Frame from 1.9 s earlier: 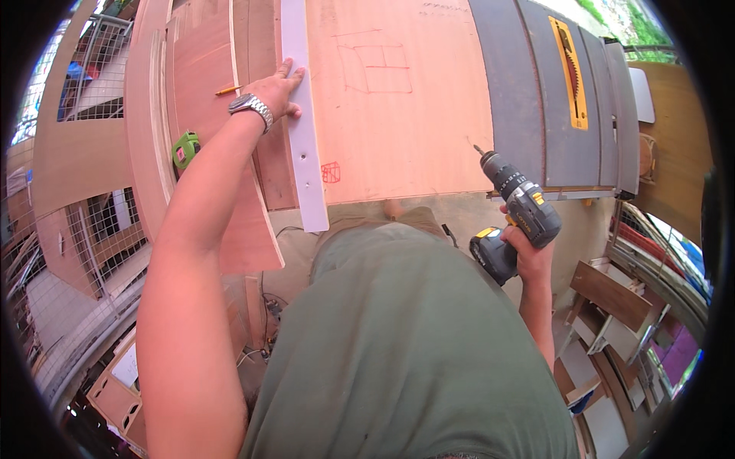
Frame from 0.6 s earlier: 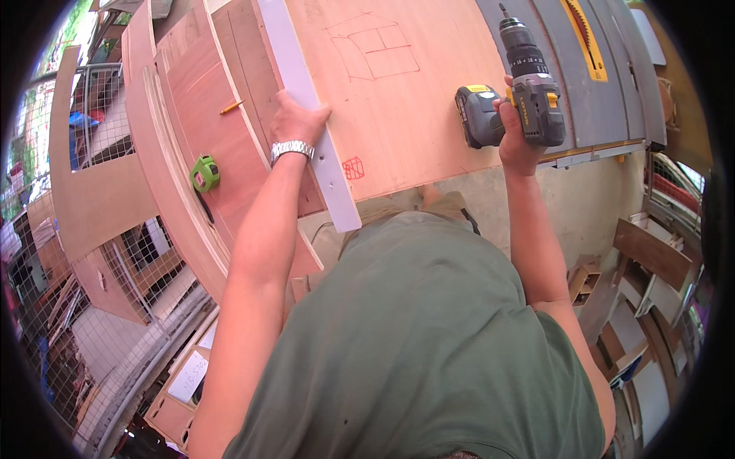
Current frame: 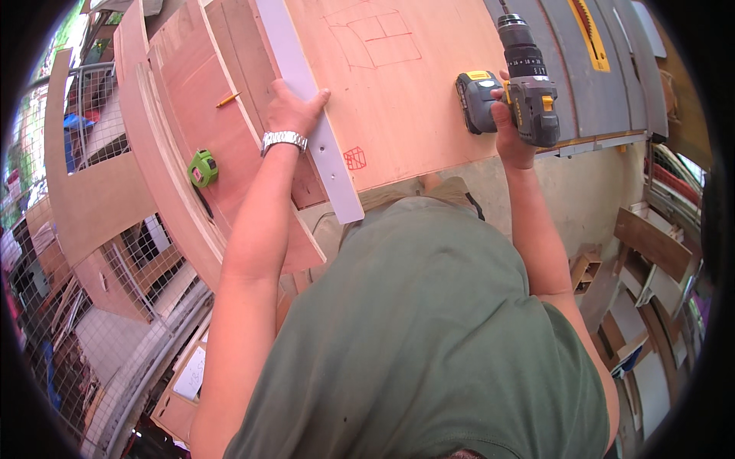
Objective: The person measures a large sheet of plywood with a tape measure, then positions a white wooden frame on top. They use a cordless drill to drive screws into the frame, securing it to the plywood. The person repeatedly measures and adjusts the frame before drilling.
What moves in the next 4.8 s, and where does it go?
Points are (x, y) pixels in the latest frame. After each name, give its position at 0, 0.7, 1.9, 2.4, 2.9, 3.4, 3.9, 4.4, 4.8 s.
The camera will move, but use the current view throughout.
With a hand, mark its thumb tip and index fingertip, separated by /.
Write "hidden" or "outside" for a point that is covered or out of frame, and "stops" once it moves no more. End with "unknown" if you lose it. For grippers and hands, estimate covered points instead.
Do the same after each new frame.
long white wooden strip: (303, 92) (311, 102) (308, 95) (303, 90) (296, 78) (298, 87) (297, 85) (299, 78) (300, 75)
left hand: (325, 92)/(280, 84) (315, 57)/(270, 51) (314, 53)/(274, 49) (314, 56)/(273, 51) (296, 10)/(254, 11) (295, 12)/(257, 15) (294, 13)/(257, 16) stops
right hand: (492, 105)/(518, 77) (385, 217)/(384, 208) (357, 220)/(347, 205) (357, 221)/(347, 208) (394, 44)/(399, 69) (319, 0)/(314, 12) outside/(324, 16) (320, 2)/(324, 15) (340, 6)/(347, 21)

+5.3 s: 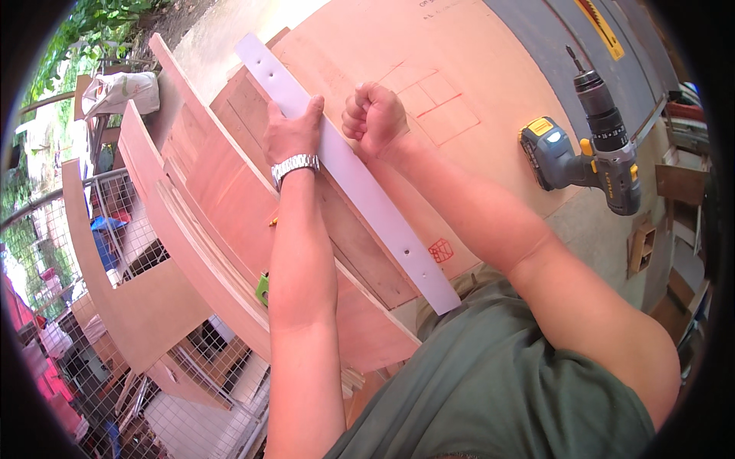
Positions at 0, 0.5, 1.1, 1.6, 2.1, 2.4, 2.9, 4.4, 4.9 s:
left hand: (320, 100)/(279, 106) (318, 102)/(281, 109) (322, 102)/(276, 107) (320, 100)/(279, 103) (320, 102)/(283, 105) (321, 105)/(281, 105) (315, 110)/(287, 105) stops
right hand: (358, 89)/(374, 106) (348, 93)/(361, 113) (344, 94)/(354, 113) (342, 92)/(349, 110) (341, 92)/(358, 109) (343, 94)/(362, 111) (343, 95)/(364, 112) (315, 110)/(321, 108) (315, 108)/(321, 112)

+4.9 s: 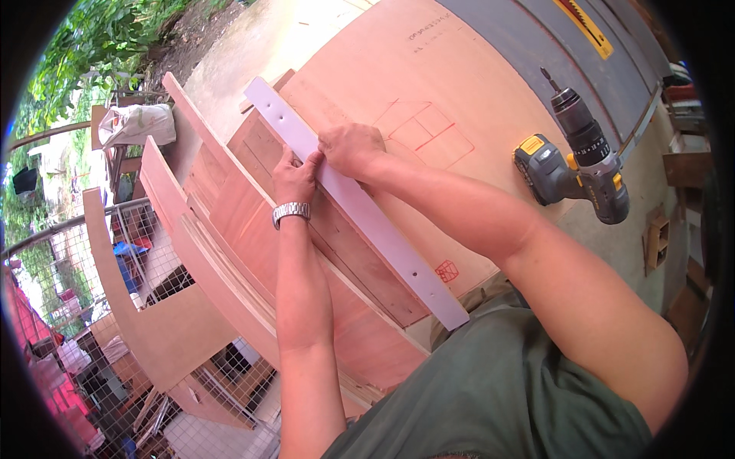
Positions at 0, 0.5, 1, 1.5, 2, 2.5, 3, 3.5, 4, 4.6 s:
black and yellow cordless drill: (585, 174) (585, 174) (585, 174) (585, 174) (577, 168) (503, 251) (313, 342) (320, 355) stops
long white wooden strip: (350, 196) (351, 197) (355, 198) (364, 215) stops
green tape measure: hidden hidden hidden (293, 315) (293, 315) (293, 315) (293, 315) (276, 338) (259, 362) (600, 344)
left hand: (322, 151)/(293, 145) (323, 152)/(289, 146) (320, 148)/(293, 143) (275, 188)/(287, 188) (413, 354)/(397, 342) (373, 340)/(362, 335) (331, 311)/(330, 306) (307, 288)/(277, 283) (269, 330)/(246, 337) (543, 306)/(525, 283)
right hand: (324, 145)/(330, 148) (323, 147)/(329, 147) (323, 145)/(329, 143) (543, 221)/(553, 217) (539, 178)/(541, 139) (466, 236)/(460, 201) (342, 325)/(332, 299) (398, 304)/(384, 265) (566, 255)/(566, 246) (566, 333)/(537, 285)

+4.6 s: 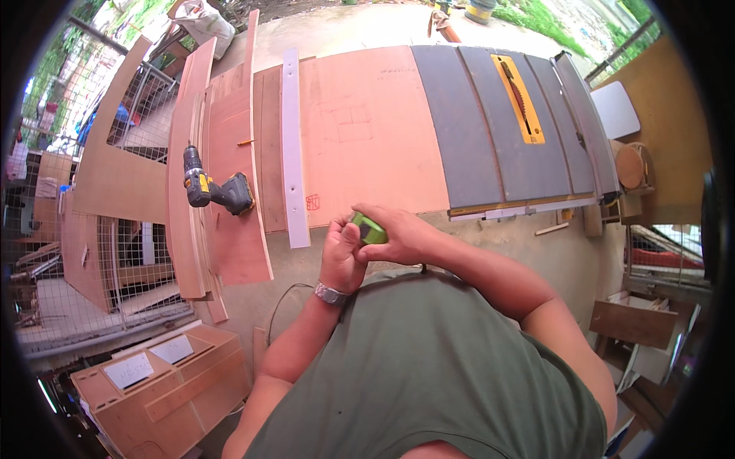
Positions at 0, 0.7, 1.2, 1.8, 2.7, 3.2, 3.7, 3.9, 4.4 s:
green tape measure: (369, 228) (534, 246) (581, 208) (582, 202) (564, 150) (573, 137) (570, 131) (567, 128) (555, 125)
left hand: (353, 225)/(353, 216) (276, 161)/(282, 166) (297, 170)/(291, 176) (287, 175)/(283, 177) (411, 136)/(411, 138) (372, 131)/(372, 132) (366, 116)/(366, 118) (362, 116)/(361, 117) (348, 121)/(347, 121)
right hand: (364, 260)/(355, 209) (523, 248)/(512, 246) (563, 203)/(564, 208) (568, 192)/(569, 199) (548, 144)/(548, 148) (559, 130)/(560, 129) (556, 121)/(558, 124) (553, 119)/(554, 120) (542, 115)/(544, 116)

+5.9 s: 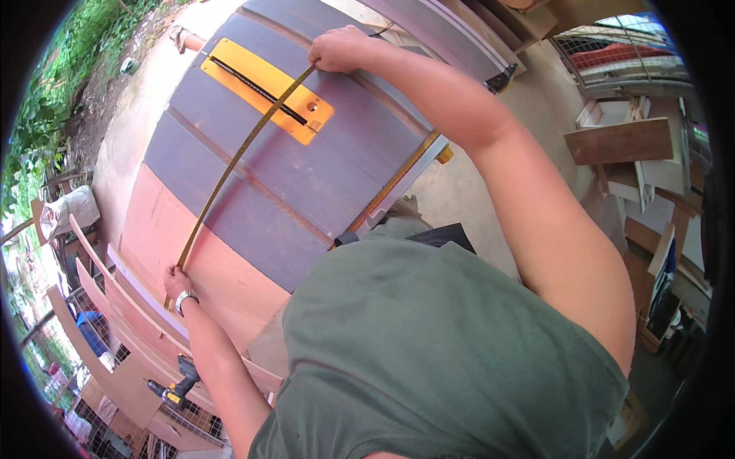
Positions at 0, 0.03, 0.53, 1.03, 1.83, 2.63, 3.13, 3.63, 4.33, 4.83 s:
long white wooden strip: (144, 293) (144, 293) (144, 293) (144, 293) (144, 293) (144, 293) (144, 293) (144, 293) (144, 293) (166, 308)
green tape measure: (339, 63) (338, 64) (338, 61) (337, 62) (329, 59) (332, 61) (332, 60) (339, 58) (358, 49) (371, 39)
left hand: (177, 266)/(178, 266) (176, 266)/(178, 265) (169, 261)/(171, 262) (169, 263)/(171, 263) (161, 261)/(163, 261) (163, 261)/(166, 261) (164, 261)/(166, 261) (169, 261)/(172, 260) (152, 285)/(149, 279) (169, 290)/(161, 298)
right hand: (323, 63)/(318, 66) (323, 63)/(318, 66) (320, 58)/(314, 61) (319, 58)/(313, 61) (310, 55)/(302, 56) (311, 57)/(305, 58) (312, 57)/(305, 58) (310, 59)/(318, 56) (330, 46)/(334, 42) (346, 36)/(349, 36)

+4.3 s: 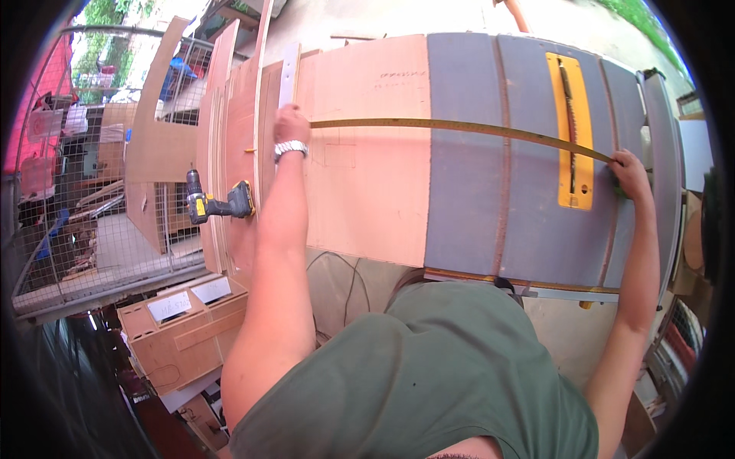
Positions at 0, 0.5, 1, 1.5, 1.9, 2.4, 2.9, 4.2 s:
left hand: (294, 113)/(296, 106) (296, 132)/(276, 127) (300, 130)/(281, 132) (298, 130)/(280, 133) (298, 130)/(280, 132) (295, 131)/(274, 127) (360, 132)/(357, 119) (342, 134)/(342, 132)

